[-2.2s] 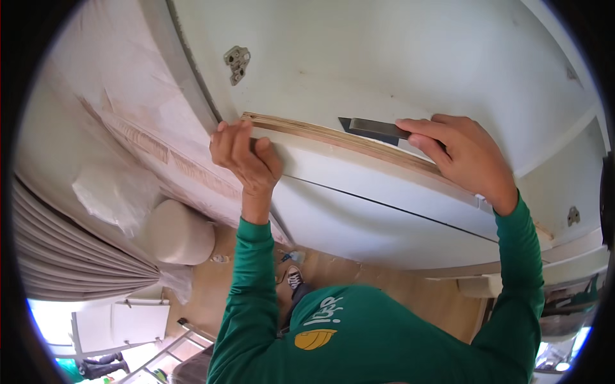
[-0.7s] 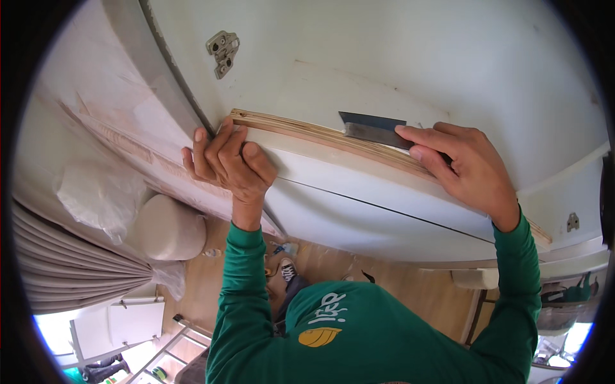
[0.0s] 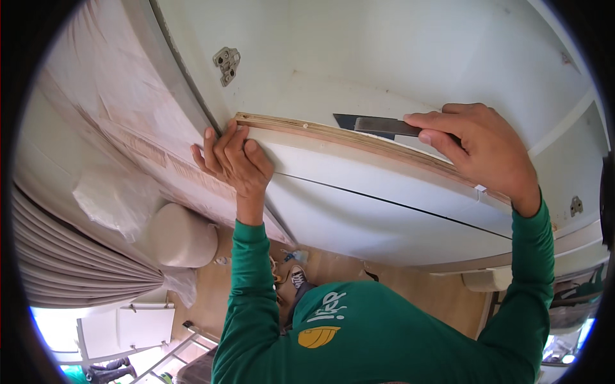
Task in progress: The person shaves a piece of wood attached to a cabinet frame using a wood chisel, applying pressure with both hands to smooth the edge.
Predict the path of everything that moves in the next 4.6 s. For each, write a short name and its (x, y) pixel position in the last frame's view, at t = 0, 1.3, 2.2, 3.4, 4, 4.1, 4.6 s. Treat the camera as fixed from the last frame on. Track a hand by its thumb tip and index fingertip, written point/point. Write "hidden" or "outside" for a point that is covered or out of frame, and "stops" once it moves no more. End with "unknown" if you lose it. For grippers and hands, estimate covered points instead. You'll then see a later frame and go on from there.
wood chisel with brown handle: (408, 129) (389, 136) (379, 129) (384, 131) (378, 126) stops
right hand: (428, 135)/(418, 120) (403, 145)/(392, 130) (393, 137)/(383, 124) (399, 136)/(387, 124) (396, 134)/(385, 120) (397, 133)/(384, 120) (394, 130)/(381, 116)

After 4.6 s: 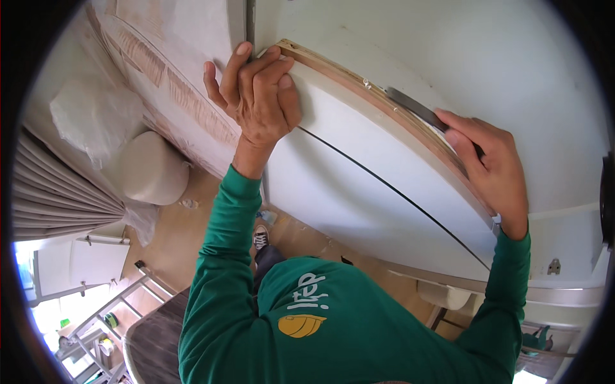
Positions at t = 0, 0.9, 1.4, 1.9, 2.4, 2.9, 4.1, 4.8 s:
wood chisel with brown handle: (434, 119) (424, 109) (427, 106) (419, 107) (459, 137) (440, 124) (429, 116) (419, 110)
right hand: (449, 131)/(439, 110) (445, 122)/(434, 103) (446, 122)/(435, 102) (441, 122)/(431, 101) (474, 150)/(465, 130) (452, 137)/(444, 118) (444, 128)/(436, 112) (433, 121)/(426, 105)

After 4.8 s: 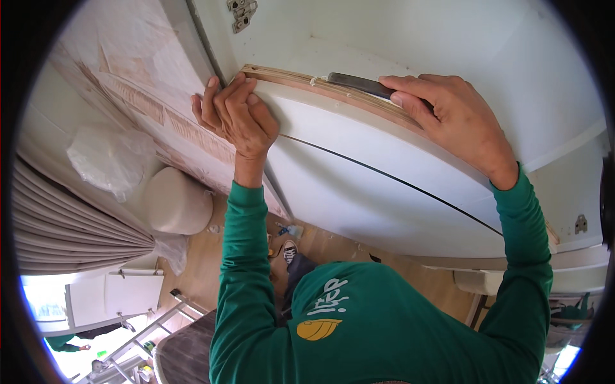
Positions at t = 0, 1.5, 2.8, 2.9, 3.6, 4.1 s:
wood chisel with brown handle: (384, 91) (394, 92) (399, 89) (389, 80) stops
left hand: (251, 93)/(253, 81) (347, 113)/(264, 79) (350, 110)/(244, 82) (350, 109)/(242, 82) (352, 111)/(244, 83) (353, 115)/(242, 83)
right hand: (399, 97)/(391, 85) (408, 97)/(399, 81) (414, 95)/(400, 80) (405, 88)/(392, 74) (405, 91)/(391, 73) (401, 91)/(390, 75)

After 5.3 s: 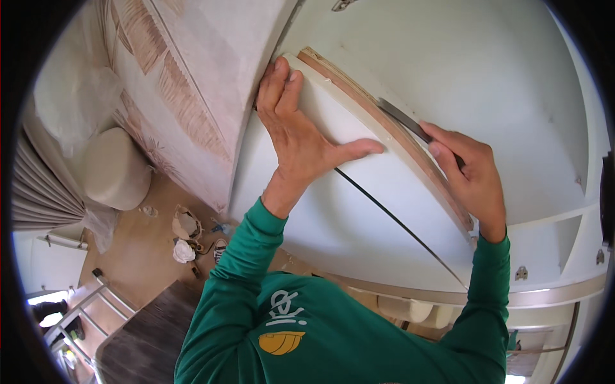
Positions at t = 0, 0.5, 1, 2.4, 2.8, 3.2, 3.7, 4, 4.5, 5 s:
wood chisel with brown handle: (422, 132) (414, 120) (411, 117) (438, 152) (424, 140) (467, 153) (495, 141) (496, 148) (498, 147) (478, 136)
left hand: (379, 142)/(296, 70) (378, 142)/(296, 70) (377, 142)/(293, 70) (369, 138)/(291, 68) (364, 139)/(290, 71) (387, 125)/(361, 62) (373, 162)/(391, 97) (344, 285)/(378, 256) (406, 176)/(381, 133) (328, 154)/(311, 91)
right hand: (430, 141)/(422, 121) (428, 135)/(419, 116) (426, 133)/(418, 113) (449, 163)/(441, 145) (436, 149)/(427, 131) (471, 163)/(471, 139) (500, 153)/(479, 147) (500, 157)/(476, 158) (500, 155)/(482, 150) (480, 143)/(468, 153)

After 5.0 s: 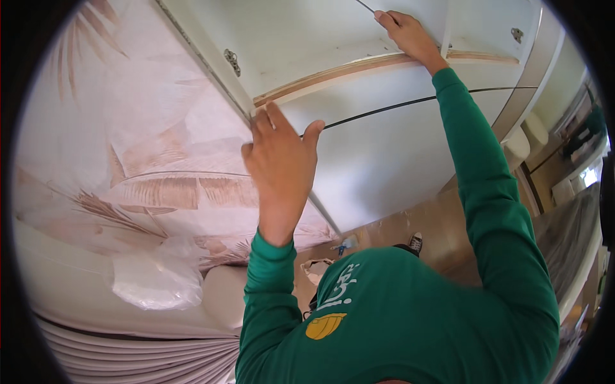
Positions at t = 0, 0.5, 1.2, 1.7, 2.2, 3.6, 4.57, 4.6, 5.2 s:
wood chisel with brown handle: (375, 12) (379, 14) (372, 14) (329, 26) (311, 54) (302, 82) (332, 68) (333, 67) (357, 60)
left hand: (325, 122)/(282, 111) (326, 111)/(290, 78) (323, 113)/(288, 80) (337, 80)/(302, 56) (302, 79)/(287, 69) (287, 96)/(277, 97) (320, 76)/(294, 77) (322, 75)/(296, 76) (345, 70)/(323, 66)
right hand: (378, 15)/(387, 26) (383, 11)/(390, 21) (376, 17)/(381, 25) (329, 39)/(335, 41) (325, 108)/(327, 78) (281, 120)/(299, 97) (300, 84)/(318, 75) (302, 81)/(319, 74) (329, 63)/(345, 64)

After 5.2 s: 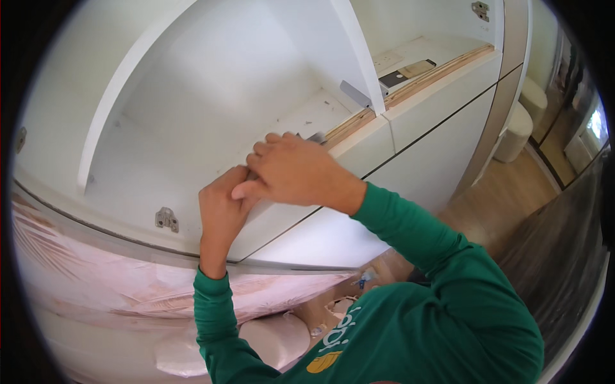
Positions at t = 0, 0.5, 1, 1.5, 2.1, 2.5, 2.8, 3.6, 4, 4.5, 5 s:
wood chisel with brown handle: (276, 161) (260, 168) (268, 157) (275, 154) (289, 150) (234, 206) (229, 228) (229, 161) (232, 179) (218, 140) (281, 107)
left hand: (266, 180)/(246, 182) (249, 187)/(230, 194) (252, 172)/(233, 178) (264, 173)/(242, 176) (276, 168)/(255, 167) (232, 228)/(217, 235) (223, 250)/(211, 256) (203, 171)/(199, 149) (200, 162)/(179, 165) (230, 158)/(234, 149) (277, 117)/(287, 131)
right hand: (239, 195)/(267, 169) (224, 202)/(255, 183) (232, 180)/(264, 168) (241, 180)/(273, 168) (252, 173)/(284, 156) (217, 239)/(240, 213) (209, 274)/(223, 240) (218, 167)/(229, 167) (218, 181)/(226, 184) (209, 130)/(204, 130) (265, 43)/(260, 58)

